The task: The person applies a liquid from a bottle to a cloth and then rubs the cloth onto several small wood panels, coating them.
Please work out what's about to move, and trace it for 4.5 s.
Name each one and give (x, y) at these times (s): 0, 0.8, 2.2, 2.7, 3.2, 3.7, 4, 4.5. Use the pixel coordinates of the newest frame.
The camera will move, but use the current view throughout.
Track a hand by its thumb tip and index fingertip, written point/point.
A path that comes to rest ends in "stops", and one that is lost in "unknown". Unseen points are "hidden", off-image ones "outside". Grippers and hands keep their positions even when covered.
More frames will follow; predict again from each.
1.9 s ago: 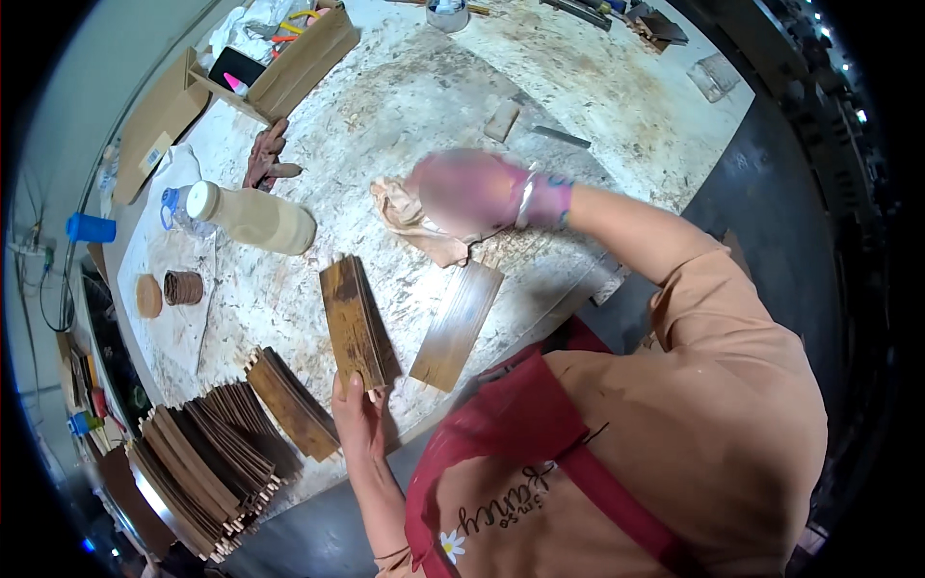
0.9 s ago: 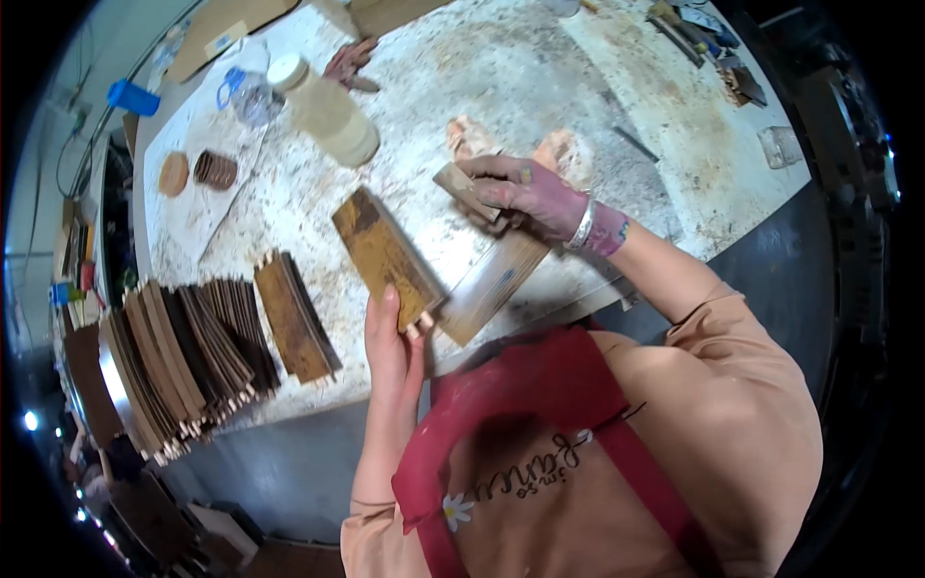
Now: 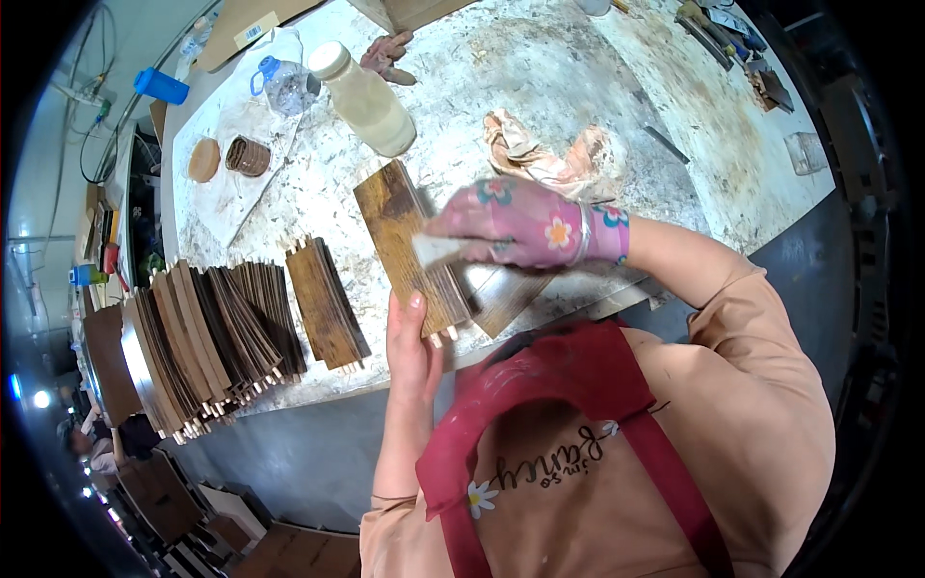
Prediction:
stained cream cloth: (546, 156) (546, 156) (479, 147) (515, 227) (641, 186) (622, 163) (620, 159) (637, 160)
small sanding block: (441, 250) (583, 69) (588, 90) stops
brown wood panel with pegs: (410, 249) (388, 274) (472, 218) (461, 160) (449, 194) (453, 200) (488, 246) (499, 265)
left hand: (410, 294)/(416, 269) (403, 313)/(432, 278) (445, 233)/(461, 234) (437, 189)/(459, 184) (419, 224)/(434, 216) (425, 234)/(436, 223) (444, 258)/(450, 237) (452, 273)/(453, 253)
right hand: (467, 260)/(431, 230) (581, 72)/(583, 63) (478, 166)/(466, 148) (536, 255)/(518, 257) (640, 180)/(632, 176) (611, 195)/(610, 176) (603, 183)/(601, 160) (594, 184)/(594, 158)

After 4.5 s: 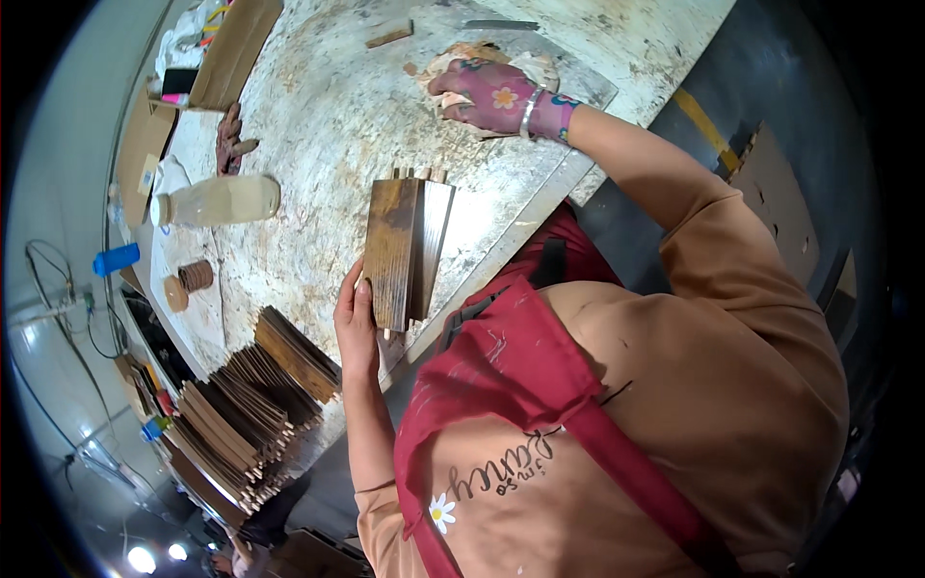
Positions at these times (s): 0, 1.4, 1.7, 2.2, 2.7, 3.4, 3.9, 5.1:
stained cream cloth: (470, 65) (456, 87) (456, 87) (450, 87) (266, 223) (307, 164) (318, 127) (317, 150)
white-capped bottle of yellowish liquid: (220, 201) (220, 201) (220, 201) (220, 201) (220, 201) (220, 201) (220, 201) (252, 196)
brown wood panel with pegs: (393, 253) (426, 253) stops
brown wood panel with pegs: (296, 355) (296, 355) (296, 355) (292, 353) (345, 263) (346, 250) (330, 246) (325, 246)
left hand: (361, 282)/(361, 262) (443, 304)/(377, 276) (441, 297)/(379, 267) (337, 366)/(286, 372) (318, 289)/(349, 260) (328, 270)/(356, 244) (328, 282)/(318, 272) (255, 228)/(243, 183)
right hand: (447, 117)/(435, 92) (458, 227)/(386, 200) (466, 207)/(399, 194) (488, 107)/(451, 68) (334, 241)/(317, 246) (329, 205)/(323, 200) (342, 153)/(325, 135) (309, 157)/(306, 125)

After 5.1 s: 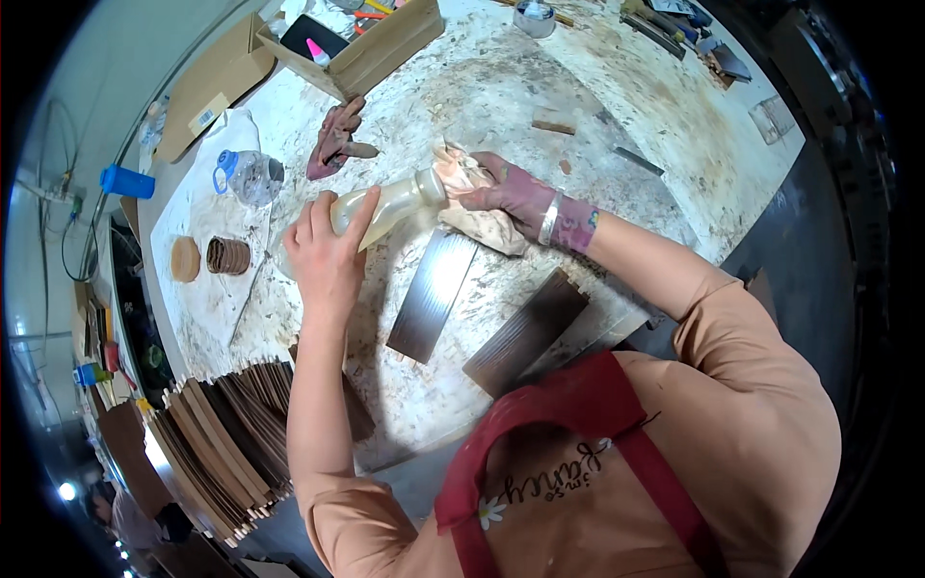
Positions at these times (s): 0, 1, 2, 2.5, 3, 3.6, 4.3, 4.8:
stained cream cloth: (474, 202) (476, 204) (416, 260) (436, 216) (421, 272) (411, 313) (476, 200) (455, 201)
white-capped bottle of yellowish liquid: (379, 211) (314, 194) (297, 225) stops
brown wood panel with pegs: (434, 295) (434, 295) (425, 312) (430, 299) (426, 317) (436, 274) (436, 295) (436, 292)
left hand: (352, 243)/(374, 192) (344, 209)/(284, 184) (445, 341)/(378, 321) (449, 340)/(379, 321) (453, 339)/(382, 319) (454, 347)/(378, 320) (445, 345)/(377, 321) (442, 347)/(379, 321)
right hand: (459, 203)/(449, 166) (485, 166)/(448, 178) (436, 268)/(425, 261) (438, 231)/(439, 222) (424, 278)/(422, 267) (420, 320)/(411, 309) (461, 198)/(465, 188) (455, 234)/(448, 219)

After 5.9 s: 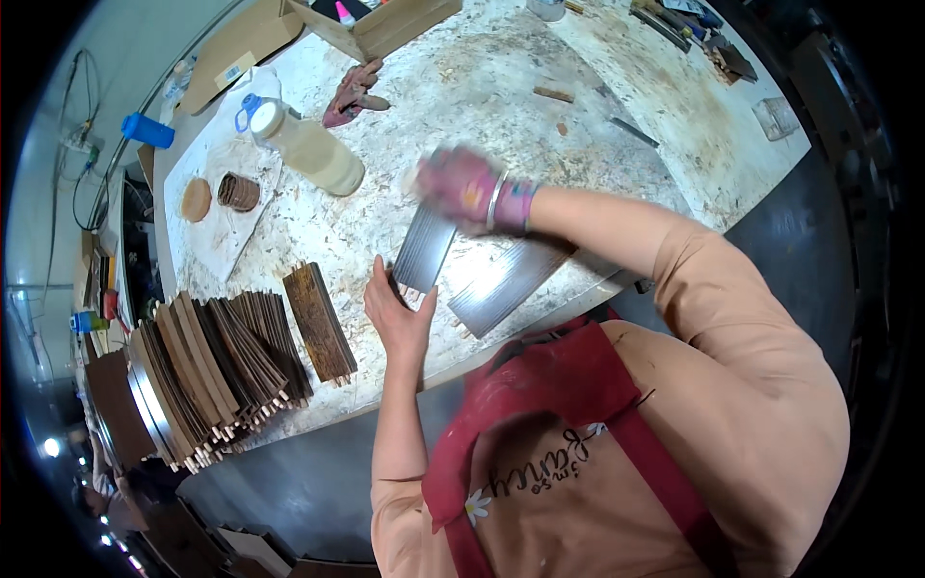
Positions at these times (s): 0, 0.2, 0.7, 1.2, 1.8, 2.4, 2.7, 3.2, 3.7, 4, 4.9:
stained cream cloth: (431, 181) (485, 150) (416, 243) (404, 223) (405, 200) (502, 145) (507, 136) stops
small sanding block: (552, 92) (552, 92) (552, 92) (552, 92) (552, 92) (552, 92) (536, 89) (507, 83) (411, 182) (398, 182) (399, 157)
brown wood panel with pegs: (428, 238) (437, 228) (438, 206) (428, 221) (414, 234) (449, 216) (425, 244) (440, 232) (434, 228) (433, 225) (440, 216)
left hand: (432, 293)/(376, 256) (435, 288)/(391, 247) (393, 245)/(427, 241) (394, 248)/(427, 242) (389, 261)/(397, 261) (401, 247)/(401, 240) (365, 254)/(370, 246) (383, 236)/(384, 225) (372, 215)/(385, 210) (363, 210)/(378, 206) (368, 204)/(385, 205)
right hand: (443, 193)/(443, 187) (471, 151)/(473, 149) (437, 227)/(430, 216) (417, 231)/(415, 223) (418, 219)/(418, 216) (495, 151)/(495, 139) (527, 131)/(509, 101) (508, 94)/(505, 82) (423, 192)/(404, 165) (411, 193)/(392, 167) (407, 153)/(392, 162)

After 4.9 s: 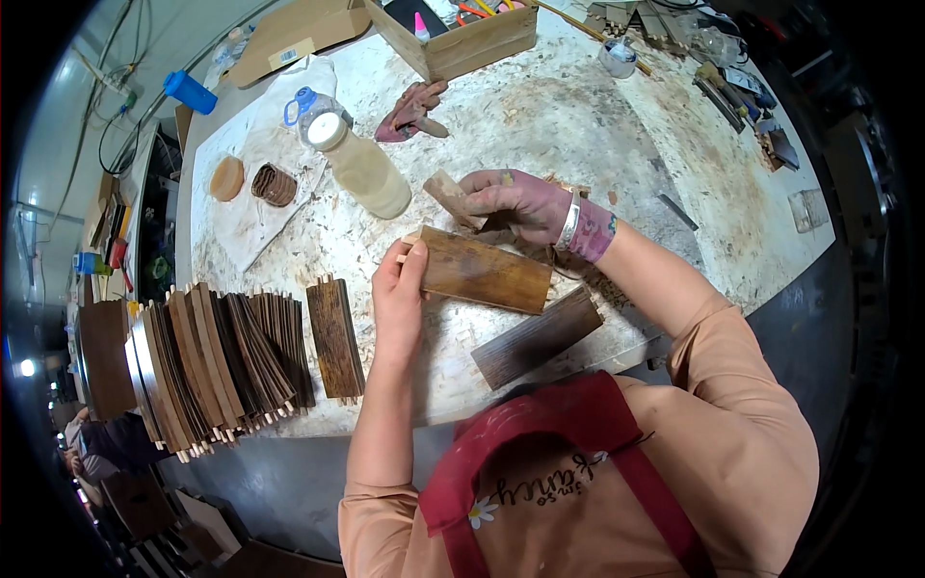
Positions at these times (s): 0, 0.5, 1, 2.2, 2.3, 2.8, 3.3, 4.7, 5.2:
small sanding block: (454, 199) (458, 218) (465, 219) (460, 218) (466, 223) (466, 238) (463, 236) (427, 270) (413, 263)
brown wood panel with pegs: (484, 270) (491, 280) (491, 286) (476, 281) (476, 289) (473, 287) (478, 289) (496, 298) (494, 295)
left hand: (416, 243)/(431, 246) (411, 240)/(429, 236) (412, 243)/(427, 250) (399, 239)/(421, 240) (413, 242)/(427, 246) (505, 319)/(497, 292) stops
right hand: (464, 200)/(445, 201) (471, 224)/(446, 189) (479, 232)/(465, 206) (472, 232)/(459, 191) (470, 233)/(464, 199) (475, 245)/(460, 217) (470, 245)/(461, 221) (445, 265)/(418, 259) (430, 263)/(406, 253)

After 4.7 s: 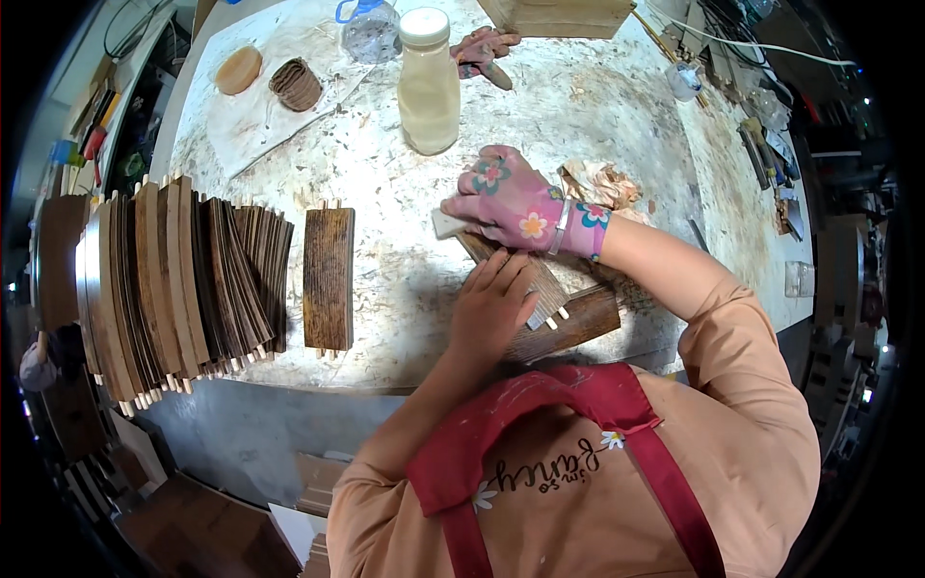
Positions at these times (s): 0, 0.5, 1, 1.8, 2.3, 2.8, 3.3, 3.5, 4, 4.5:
stained cream cloth: (600, 188) (600, 188) (600, 188) (515, 168) (479, 148) (594, 220) (587, 205) (587, 205) (567, 197) (610, 185)
small sanding block: (454, 223) (440, 211) (589, 114) (594, 121) (594, 121) (594, 121) (594, 121) (594, 121) (594, 121) hidden
brown wood panel with pegs: (517, 272) (517, 269) (503, 259) (498, 274) (495, 277) (552, 323) (563, 313) (567, 312) (550, 322) (550, 322)
brown wood panel with pegs: (328, 279) (328, 279) (328, 279) (328, 279) (328, 279) (328, 279) (328, 279) (328, 279) (323, 263) (485, 229)
left hand: (530, 297)/(528, 269) (530, 297)/(529, 270) (474, 290)/(474, 284) (486, 270)/(488, 258) (485, 268)/(484, 255) (539, 309)/(537, 291) (533, 343)/(542, 277) (534, 347)/(540, 283) (343, 305)/(304, 275) (472, 287)/(439, 225)
right hand: (477, 223)/(448, 209) (460, 216)/(436, 199) (598, 121)/(599, 97) (525, 188)/(509, 170) (507, 160)/(486, 146) (611, 214)/(602, 187) (604, 206)/(603, 178) (598, 211)/(603, 177) (567, 220)/(571, 189) (611, 178)/(611, 156)

